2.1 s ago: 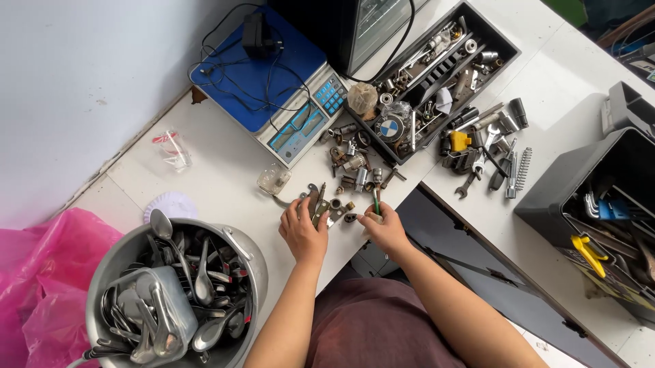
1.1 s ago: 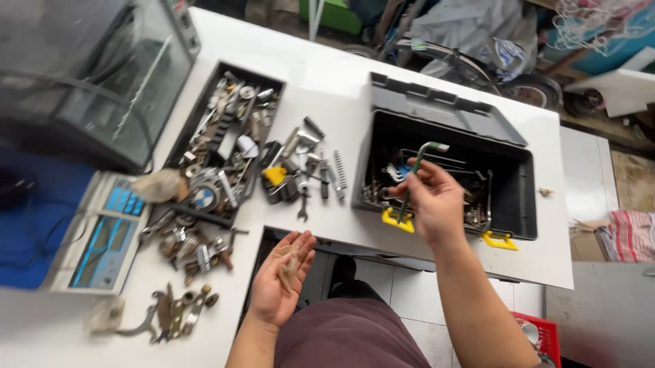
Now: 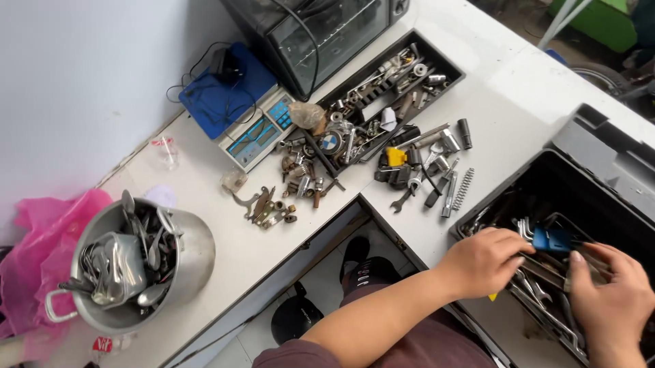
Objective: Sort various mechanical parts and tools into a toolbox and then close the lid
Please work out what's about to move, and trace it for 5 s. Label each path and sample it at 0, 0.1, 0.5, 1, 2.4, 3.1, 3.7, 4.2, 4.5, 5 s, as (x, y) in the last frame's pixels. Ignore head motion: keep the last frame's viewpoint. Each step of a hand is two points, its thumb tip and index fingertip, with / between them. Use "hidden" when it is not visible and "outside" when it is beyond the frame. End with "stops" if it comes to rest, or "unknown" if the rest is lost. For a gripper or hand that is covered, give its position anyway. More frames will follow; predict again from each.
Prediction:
rusty flat blade: (261, 204) (261, 204) (261, 204) (257, 204) (426, 229) (418, 211) stops
threaded metal valve stem: hidden hidden hidden hidden hidden hidden (360, 180) (325, 187) (262, 200) (259, 197)
short chrome socket: (304, 185) (304, 185) (304, 185) (304, 185) (304, 185) (304, 185) (304, 185) (304, 185) (320, 185) (315, 181)
brass plate with holes: (271, 205) (271, 205) (271, 205) (271, 205) (271, 205) (269, 203) (282, 193) (293, 184) stops
left hand: (518, 260)/(531, 250) (479, 250)/(488, 238) (284, 220)/(282, 210) (247, 227)/(239, 219) (375, 214)/(378, 211) (257, 211)/(253, 204) (300, 205)/(286, 184) (306, 194)/(296, 178) (269, 197)/(271, 201) (266, 192)/(270, 194)
right hand: (580, 254)/(588, 246) (519, 229)/(524, 223) (305, 223)/(298, 215) (267, 196)/(263, 184) (423, 242)/(425, 248) (310, 189)/(321, 193) (355, 196)/(355, 194) (326, 200)/(326, 196) (310, 191)/(311, 172) (308, 185)/(310, 173)

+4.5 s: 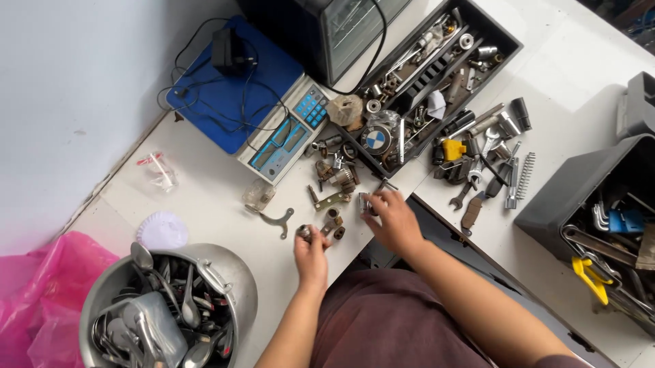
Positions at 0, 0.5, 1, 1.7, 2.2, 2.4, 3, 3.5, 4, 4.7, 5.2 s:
threaded metal valve stem: (305, 233) (305, 233) (335, 221) (571, 247) hidden hidden hidden hidden hidden hidden hidden
short chrome socket: (367, 204) (356, 199) (425, 209) (632, 277) (647, 283) outside hidden hidden hidden hidden hidden
chunky metal fitting: hidden (345, 182) (345, 182) (345, 182) (345, 182) hidden hidden hidden hidden (330, 175) (355, 213)
left hand: (313, 228)/(315, 232) (313, 226)/(317, 226) (346, 218)/(347, 213) (578, 263)/(575, 237) (569, 233)/(571, 240) (569, 233)/(570, 238) (610, 225)/(612, 233) (603, 241)/(610, 244) (418, 232)/(409, 226) (280, 239)/(278, 233) (292, 225)/(283, 227)
right hand: (364, 217)/(363, 197) (356, 208)/(357, 195) (424, 219)/(427, 202) (613, 283)/(624, 271) (648, 296)/(651, 287) outside outside outside (549, 242)/(548, 223) (334, 184)/(331, 174) (343, 201)/(346, 205)

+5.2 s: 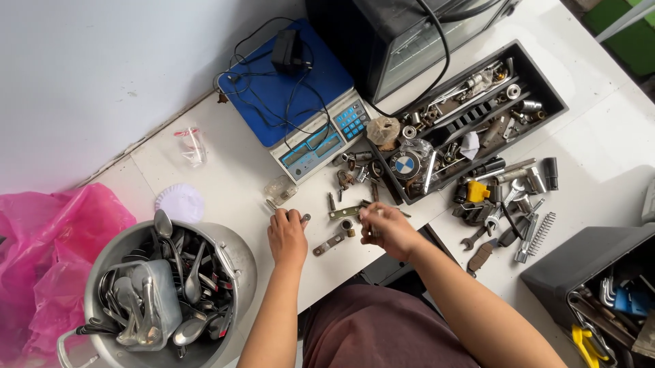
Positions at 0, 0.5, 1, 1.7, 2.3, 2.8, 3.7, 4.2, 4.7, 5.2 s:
bent steel strip: (329, 243) (329, 243) (329, 240) (335, 240) (555, 294) hidden hidden hidden hidden hidden
chunky metal fitting: (370, 225) (349, 223) (371, 215) (397, 228) (637, 347) outside outside outside outside (601, 288)
left hand: (305, 222)/(297, 222) (311, 231)/(301, 230) (332, 247)/(321, 246) (340, 242)/(330, 243) (580, 296)/(576, 310) (628, 303)/(619, 300) outside outside outside (618, 320)/(616, 312)
right hand: (362, 211)/(363, 215) (346, 234)/(344, 217) (369, 206)/(364, 207) (376, 235)/(380, 228) (609, 336)/(608, 323) outside outside outside outside (586, 292)/(586, 273)

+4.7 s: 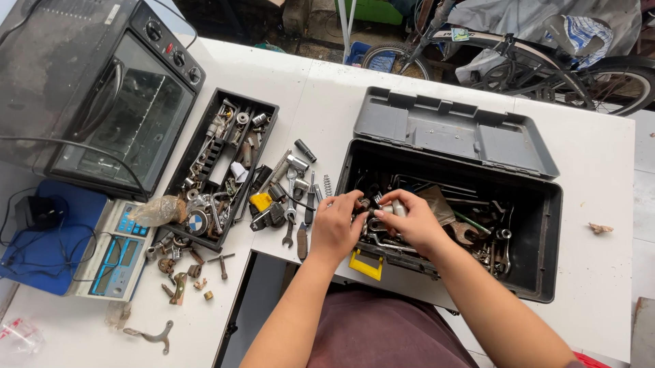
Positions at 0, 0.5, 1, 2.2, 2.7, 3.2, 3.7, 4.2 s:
chunky metal fitting: (394, 210) (363, 200) (337, 194) hidden hidden hidden hidden hidden
dark metal hinge bracket: (268, 218) (268, 217) (268, 216) (300, 250) (301, 244) (408, 222) stops
yellow plastic piece: (261, 201) (261, 201) (261, 201) (261, 201) (261, 201) (261, 201) (265, 204) (285, 235)
left hand: (365, 212)/(361, 196) (323, 231)/(318, 227) (251, 226)/(247, 217) (250, 237)/(249, 243) (249, 242)/(248, 243) (261, 238)/(262, 235) (259, 211)/(257, 217) (259, 242)/(258, 234)
right hand: (378, 215)/(380, 203) (364, 209)/(359, 195) (343, 187)/(346, 181) (293, 247)/(299, 234) (288, 244)/(294, 227) (375, 221)/(390, 206) (274, 230)/(272, 224) (269, 237)/(285, 210)

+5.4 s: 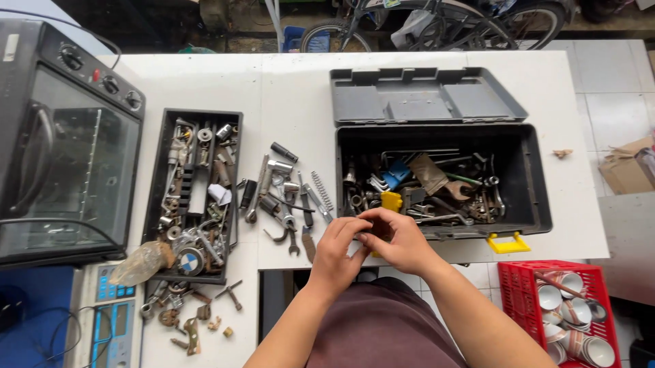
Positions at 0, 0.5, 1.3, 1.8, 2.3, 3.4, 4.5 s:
black-handled tool: (306, 206) (306, 206) (306, 206) (300, 209) (293, 212) (406, 168) (453, 170)
left hand: (372, 240)/(370, 227) (391, 216)/(382, 204) (343, 215)/(344, 211) (255, 268)/(255, 263) (281, 239)/(269, 236) (291, 230)/(286, 219) (444, 162)/(449, 165)
right hand: (360, 237)/(357, 218) (470, 154)/(476, 139) (332, 197)/(332, 187) (288, 218)/(292, 205) (288, 196)/(303, 190) (411, 191)/(416, 184) (458, 179)/(450, 178)

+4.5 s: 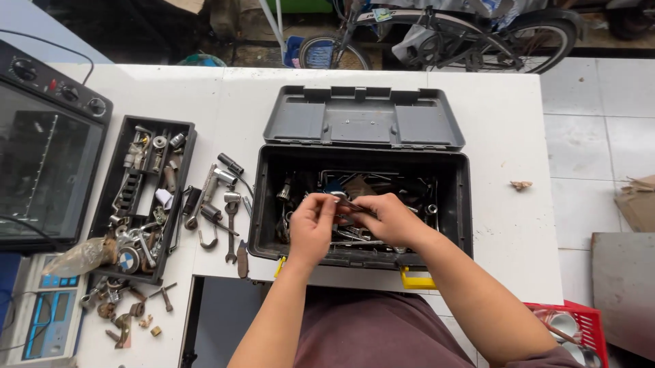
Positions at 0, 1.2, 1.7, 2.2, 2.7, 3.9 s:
left hand: (332, 200)/(341, 202) (282, 212)/(316, 212) (320, 227)/(319, 210) (385, 229)/(386, 195) (384, 230)/(383, 203) (192, 226)/(183, 218)
right hand: (353, 216)/(346, 215) (337, 239)/(320, 218) (396, 227)/(399, 219) (406, 215)/(402, 204) (422, 208)/(433, 191) (216, 186)/(212, 186)

